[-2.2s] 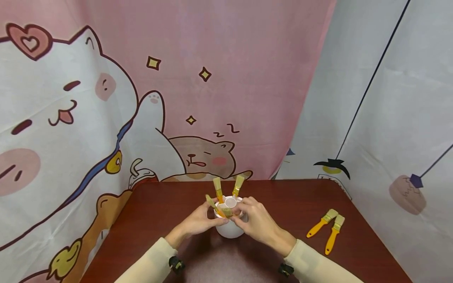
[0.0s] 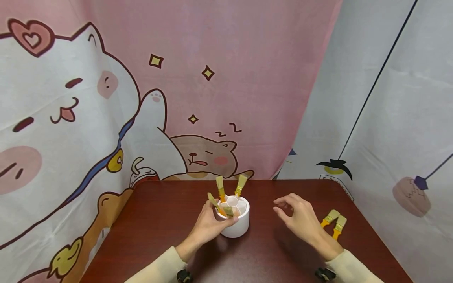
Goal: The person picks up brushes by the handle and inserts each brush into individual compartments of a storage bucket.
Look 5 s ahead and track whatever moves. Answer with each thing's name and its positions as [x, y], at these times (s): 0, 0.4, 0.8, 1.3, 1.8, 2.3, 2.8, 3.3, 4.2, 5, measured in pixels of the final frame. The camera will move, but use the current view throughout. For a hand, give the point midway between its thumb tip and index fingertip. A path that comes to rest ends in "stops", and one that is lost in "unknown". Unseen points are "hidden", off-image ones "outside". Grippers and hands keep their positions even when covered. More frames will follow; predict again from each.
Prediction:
yellow-handled paintbrush: [338, 229] [338, 229] [338, 229] [338, 229] [338, 229] [338, 229] [329, 232] [330, 229] [342, 232] [340, 227]
right hand: [280, 208] [291, 208] [301, 208] [314, 210] [327, 211] [339, 216] [345, 227] [345, 231] [342, 231] [337, 220]

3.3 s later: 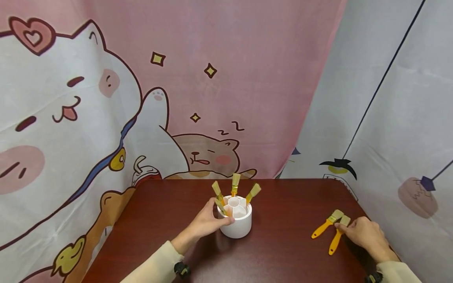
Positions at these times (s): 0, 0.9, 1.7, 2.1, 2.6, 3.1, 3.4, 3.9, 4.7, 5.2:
yellow-handled paintbrush: [338, 234] [350, 237] [349, 233] [347, 231] [342, 226] [335, 229] [327, 226] [314, 223] [291, 220] [277, 213]
right hand: [349, 232] [346, 232] [341, 221] [334, 215] [326, 211] [317, 210] [311, 209] [300, 209] [284, 206] [275, 203]

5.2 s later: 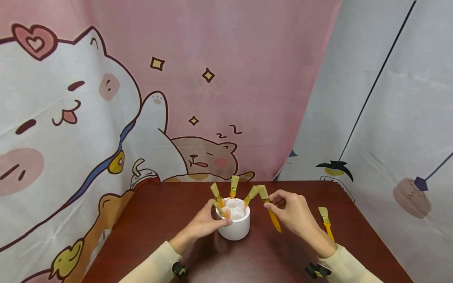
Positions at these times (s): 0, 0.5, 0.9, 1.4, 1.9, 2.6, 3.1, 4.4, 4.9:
yellow-handled paintbrush: [270, 209] [263, 207] [257, 204] [250, 202] [242, 202] [238, 203] [236, 206] [232, 212] [232, 214]
right hand: [272, 205] [266, 203] [260, 201] [254, 201] [246, 201] [243, 203] [241, 208] [238, 218] [239, 218]

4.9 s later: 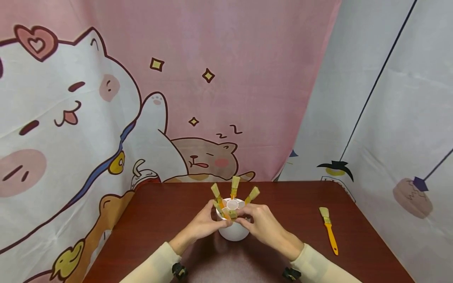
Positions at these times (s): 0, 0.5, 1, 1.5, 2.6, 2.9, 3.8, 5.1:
right hand: [240, 219] [241, 220] [243, 218] [254, 217] [286, 211] [293, 208] [314, 208] [333, 222]

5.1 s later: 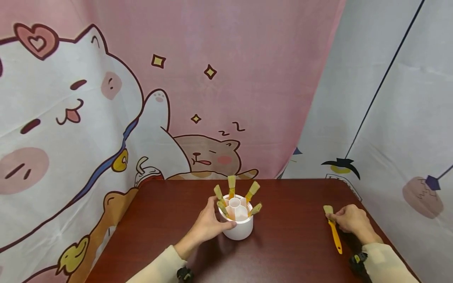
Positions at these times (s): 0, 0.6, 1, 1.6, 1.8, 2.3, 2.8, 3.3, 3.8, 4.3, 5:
yellow-handled paintbrush: [333, 229] [337, 230] [331, 226] [312, 225] [299, 223] [289, 221] [290, 218] [277, 213] [272, 217] [271, 216] [256, 218]
right hand: [338, 221] [337, 218] [336, 213] [320, 206] [312, 205] [302, 203] [297, 202] [291, 201] [287, 201] [281, 202] [266, 206]

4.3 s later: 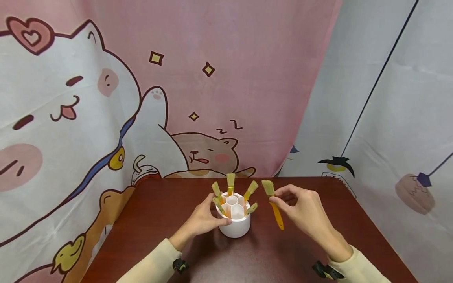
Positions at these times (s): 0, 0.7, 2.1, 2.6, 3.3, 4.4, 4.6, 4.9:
yellow-handled paintbrush: [274, 204] [259, 207] [239, 205] [234, 208] [228, 211] [231, 214] stops
right hand: [278, 199] [264, 203] [246, 204] [241, 210] [238, 216] [242, 216] stops

